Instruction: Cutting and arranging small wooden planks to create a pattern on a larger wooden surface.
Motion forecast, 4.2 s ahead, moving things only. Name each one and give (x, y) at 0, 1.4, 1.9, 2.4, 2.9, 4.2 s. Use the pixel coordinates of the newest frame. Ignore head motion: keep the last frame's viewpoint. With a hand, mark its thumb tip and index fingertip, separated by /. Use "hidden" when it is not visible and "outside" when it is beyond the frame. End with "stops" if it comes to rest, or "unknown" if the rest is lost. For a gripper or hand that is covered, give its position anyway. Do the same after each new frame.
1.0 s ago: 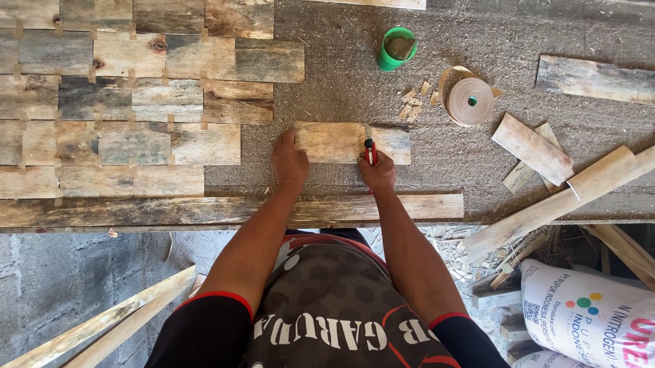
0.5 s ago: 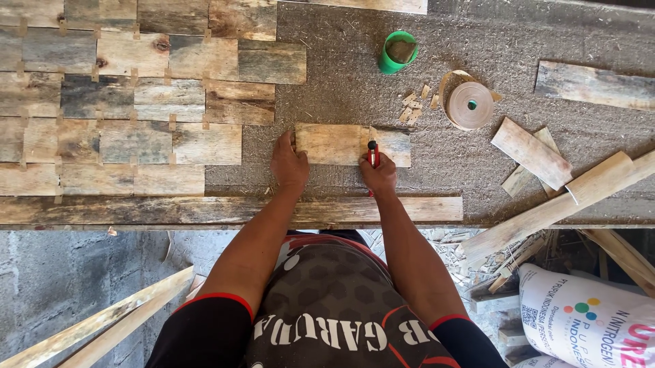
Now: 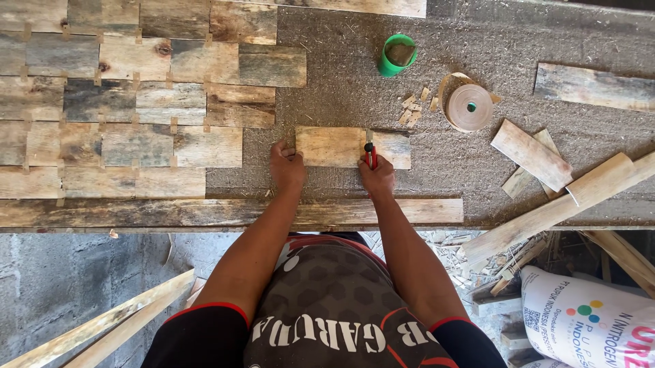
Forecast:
red utility knife: (370, 155) (386, 151) (386, 150) (384, 149) (387, 155) (445, 176)
thin pale wooden plank with a dark patch: (353, 147) (326, 150) (326, 148) (325, 146) (326, 145) (349, 133)
left hand: (299, 154)/(285, 140) (360, 169)/(373, 147) (356, 166)/(374, 147) (354, 169)/(373, 144) (355, 166)/(373, 143) (332, 152)/(326, 145)
right hand: (360, 162)/(364, 160) (390, 169)/(395, 143) (386, 166)/(392, 143) (389, 178)/(391, 142) (394, 186)/(390, 157) (389, 169)/(397, 158)

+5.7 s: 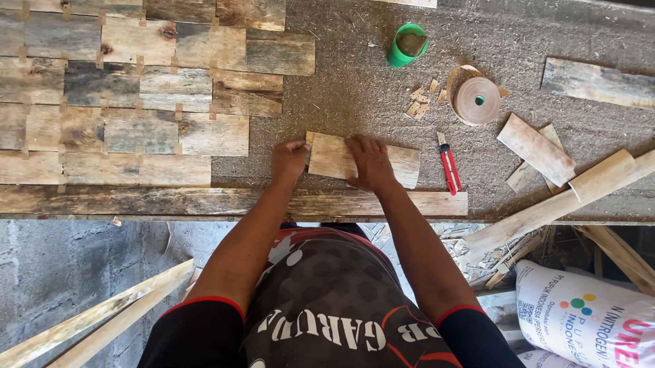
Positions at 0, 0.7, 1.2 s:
right hand: (350, 183)/(349, 138) (376, 158)/(381, 156) (368, 160)/(378, 162)

